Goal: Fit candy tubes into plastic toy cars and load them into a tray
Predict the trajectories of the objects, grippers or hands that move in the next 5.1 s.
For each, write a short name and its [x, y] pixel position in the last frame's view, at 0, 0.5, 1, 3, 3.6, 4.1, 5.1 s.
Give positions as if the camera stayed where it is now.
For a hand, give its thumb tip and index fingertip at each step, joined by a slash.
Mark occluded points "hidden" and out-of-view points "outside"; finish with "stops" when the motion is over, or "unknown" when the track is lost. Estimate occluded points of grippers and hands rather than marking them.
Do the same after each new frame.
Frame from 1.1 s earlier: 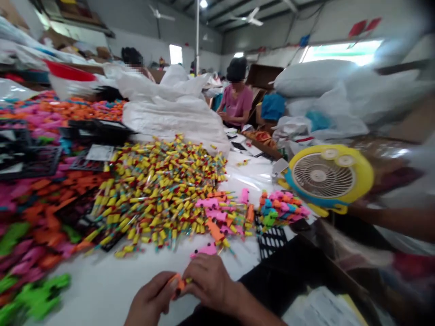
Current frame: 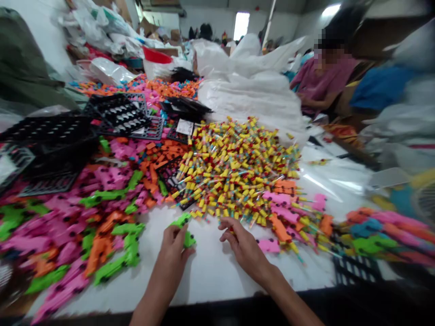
green toy car: [188, 239] [196, 236] [221, 249] [244, 239] stops
green toy car: [179, 222] [179, 222] [179, 222] hidden [185, 241] [185, 246] [210, 250]
yellow-capped candy tube: [230, 230] [237, 239] [230, 240] [257, 235] stops
yellow-capped candy tube: hidden hidden hidden hidden hidden [196, 221] [228, 244]
left hand: [185, 245]/[187, 228] [200, 240]/[196, 227] [220, 245]/[221, 240] unknown
right hand: [228, 231]/[221, 219] [237, 241]/[230, 230] [232, 246]/[225, 237] [253, 122]/[283, 69] [194, 218]/[193, 214] [200, 223]/[198, 221] [224, 250]/[220, 247]

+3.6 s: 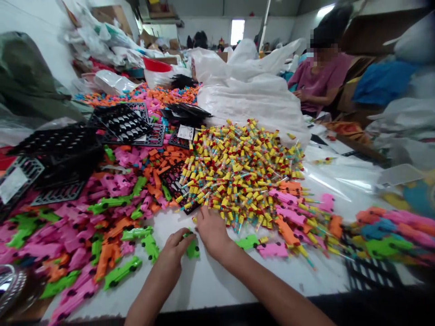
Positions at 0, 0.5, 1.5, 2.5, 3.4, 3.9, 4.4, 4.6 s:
green toy car: [192, 244] [193, 250] [219, 253] [222, 267] [265, 236] stops
green toy car: [150, 246] [150, 246] [150, 246] [150, 246] [151, 246] [206, 244] [214, 253] [215, 252]
yellow-capped candy tube: hidden [203, 224] [236, 247] [235, 273] hidden hidden hidden hidden
yellow-capped candy tube: hidden hidden hidden hidden [220, 252] [219, 240] [227, 242] [226, 247]
left hand: [175, 250]/[196, 236] [191, 254]/[191, 247] [218, 256]/[220, 253] [222, 261]/[223, 267] [163, 249]/[149, 239] [204, 253]/[204, 239] [213, 258]/[216, 250] [214, 259]/[217, 250]
right hand: [200, 221]/[200, 217] [207, 226]/[205, 224] [232, 253]/[228, 250] [231, 273]/[230, 271] [220, 250]/[214, 242] [209, 245]/[207, 237] [228, 247]/[221, 241] [227, 252]/[220, 244]

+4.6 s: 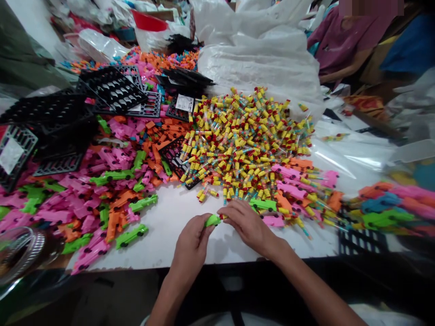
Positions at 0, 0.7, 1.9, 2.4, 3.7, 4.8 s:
green toy car: [213, 220] [218, 235] [267, 198] stops
green toy car: [143, 203] [143, 203] [184, 207] [207, 216] [210, 226] [265, 185]
green toy car: [131, 235] [131, 235] [131, 235] [131, 235] [131, 235] [150, 231]
yellow-capped candy tube: hidden hidden [209, 198] [218, 207] [221, 226] hidden
yellow-capped candy tube: hidden hidden hidden hidden [226, 234] [263, 219]
left hand: [212, 226]/[215, 219] [218, 236]/[221, 239] [183, 211]/[183, 207] [200, 218]/[202, 209] [210, 228]/[212, 224] [154, 233]/[150, 231]
right hand: [224, 220]/[218, 214] [221, 242]/[228, 239] [204, 208]/[202, 200] [212, 212]/[221, 218] [227, 227]/[214, 223] [249, 211]/[246, 198]

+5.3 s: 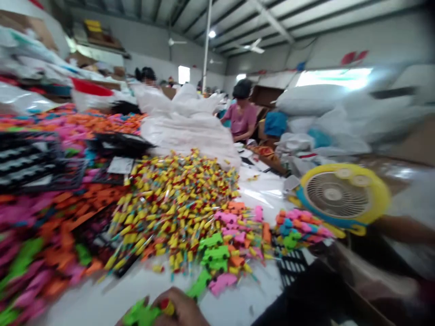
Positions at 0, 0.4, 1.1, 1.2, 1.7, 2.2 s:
green toy car: hidden hidden [176, 313] [173, 318] [172, 317] [178, 322]
yellow-capped candy tube: [167, 308] [183, 294] [198, 291] [196, 295] [193, 299] hidden
right hand: outside/[151, 310] [171, 307]/[170, 295] [195, 301]/[188, 293] [196, 302]/[188, 293] [193, 306]/[185, 296] outside/[193, 320]

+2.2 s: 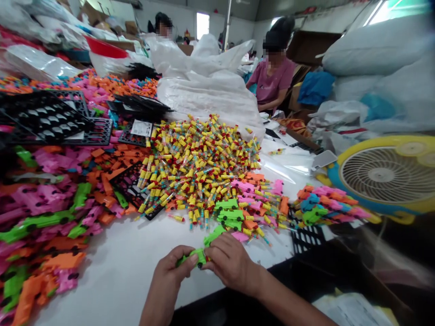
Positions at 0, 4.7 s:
green toy car: [195, 258] [216, 241]
right hand: [204, 268]/[207, 259] [281, 178]/[284, 146]

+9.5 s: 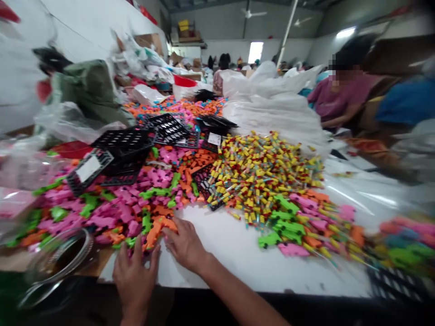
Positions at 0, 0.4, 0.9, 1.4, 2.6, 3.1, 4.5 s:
orange toy car: [167, 225] [202, 222] [202, 222] [226, 221] [256, 264] [255, 274] [313, 212]
pink toy car: hidden [193, 246] [222, 249] [224, 248] [224, 248] [224, 248] [233, 254]
pink toy car: hidden [181, 234] [199, 233] stops
green toy car: [126, 244] [164, 233] [181, 234] stops
yellow-capped candy tube: hidden hidden hidden [261, 232] [263, 260] hidden hidden
left hand: [159, 246]/[142, 237] [190, 245]/[177, 230] [205, 242]/[198, 230] [221, 222]/[227, 217] [251, 269]/[254, 263] [247, 267]/[251, 269] [234, 255]/[225, 245]
right hand: [168, 243]/[164, 228] [222, 235]/[212, 223] [244, 222]/[236, 212] [260, 235]/[254, 234] [265, 265]/[254, 254] [260, 281]/[254, 271] [253, 232]/[250, 228]

